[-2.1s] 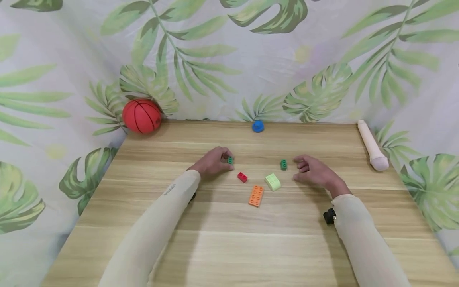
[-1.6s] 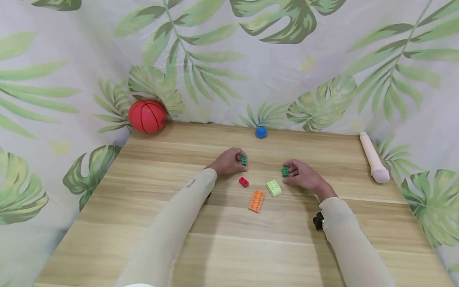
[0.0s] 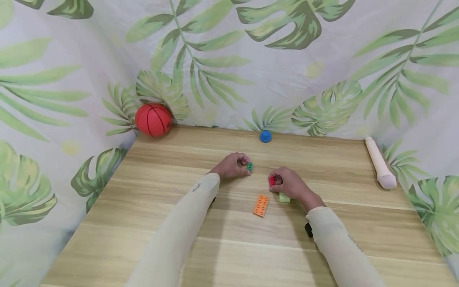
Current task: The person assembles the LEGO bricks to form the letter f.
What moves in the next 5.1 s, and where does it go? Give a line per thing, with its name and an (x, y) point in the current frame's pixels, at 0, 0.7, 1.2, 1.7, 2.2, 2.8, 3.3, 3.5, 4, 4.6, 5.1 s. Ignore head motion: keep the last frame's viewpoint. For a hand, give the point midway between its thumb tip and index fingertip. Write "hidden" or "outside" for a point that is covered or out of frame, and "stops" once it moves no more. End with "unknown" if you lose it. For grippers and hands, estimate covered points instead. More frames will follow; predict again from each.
small red LEGO brick: (273, 181) (272, 181) (270, 180) (253, 164) stops
right hand: (261, 186) (261, 185) (258, 184) (241, 166) (238, 166) (239, 168) (240, 167) (240, 167) (241, 169) (263, 164) (271, 168)

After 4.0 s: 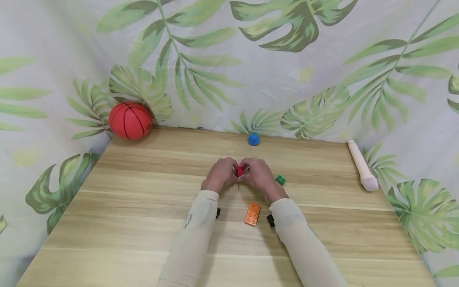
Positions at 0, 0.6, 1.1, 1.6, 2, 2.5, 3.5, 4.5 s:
flat orange LEGO plate: (252, 214) (252, 214) (252, 214) (252, 214) (253, 214) (250, 212) (248, 209) (250, 172)
right hand: (230, 174) (254, 169) (262, 173) (254, 191) (247, 211) (244, 213) (242, 209) (241, 173)

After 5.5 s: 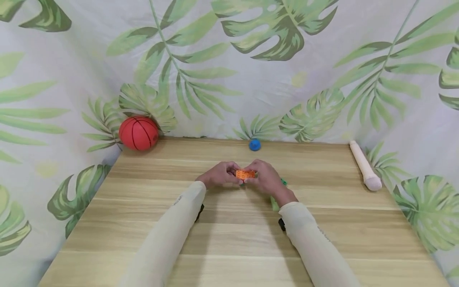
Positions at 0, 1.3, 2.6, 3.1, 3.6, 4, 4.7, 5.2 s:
small dark green LEGO brick: (283, 183) hidden (281, 184) (281, 186) (283, 189) (281, 188) (256, 169) (243, 172)
right hand: (235, 175) (237, 175) (271, 184) (271, 188) (272, 191) (271, 190) (247, 170) (233, 172)

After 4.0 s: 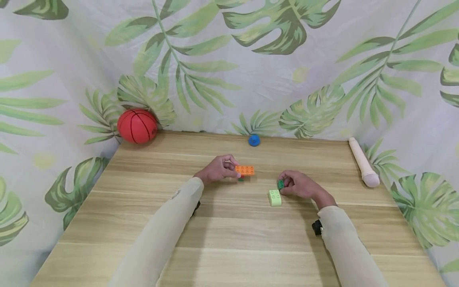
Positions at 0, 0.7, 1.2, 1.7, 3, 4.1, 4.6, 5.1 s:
small dark green LEGO brick: (280, 184) (256, 164) (242, 167) stops
lime green LEGO brick: (275, 197) (275, 197) (275, 197) (275, 197) (275, 197) (275, 193) (269, 174) (250, 163)
right hand: (270, 186) (246, 165) (232, 167) (234, 169) (255, 173) (264, 195) (260, 174) (240, 163)

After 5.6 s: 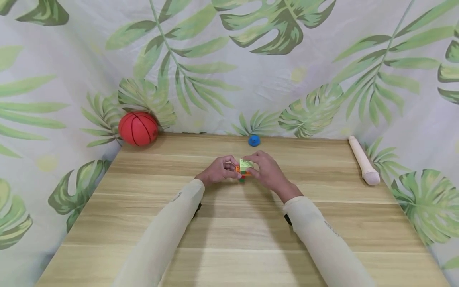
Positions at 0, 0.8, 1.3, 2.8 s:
small dark green LEGO brick: (242, 179) (242, 180) (242, 180) (246, 188)
right hand: (236, 164) (239, 165) (240, 166) (244, 178)

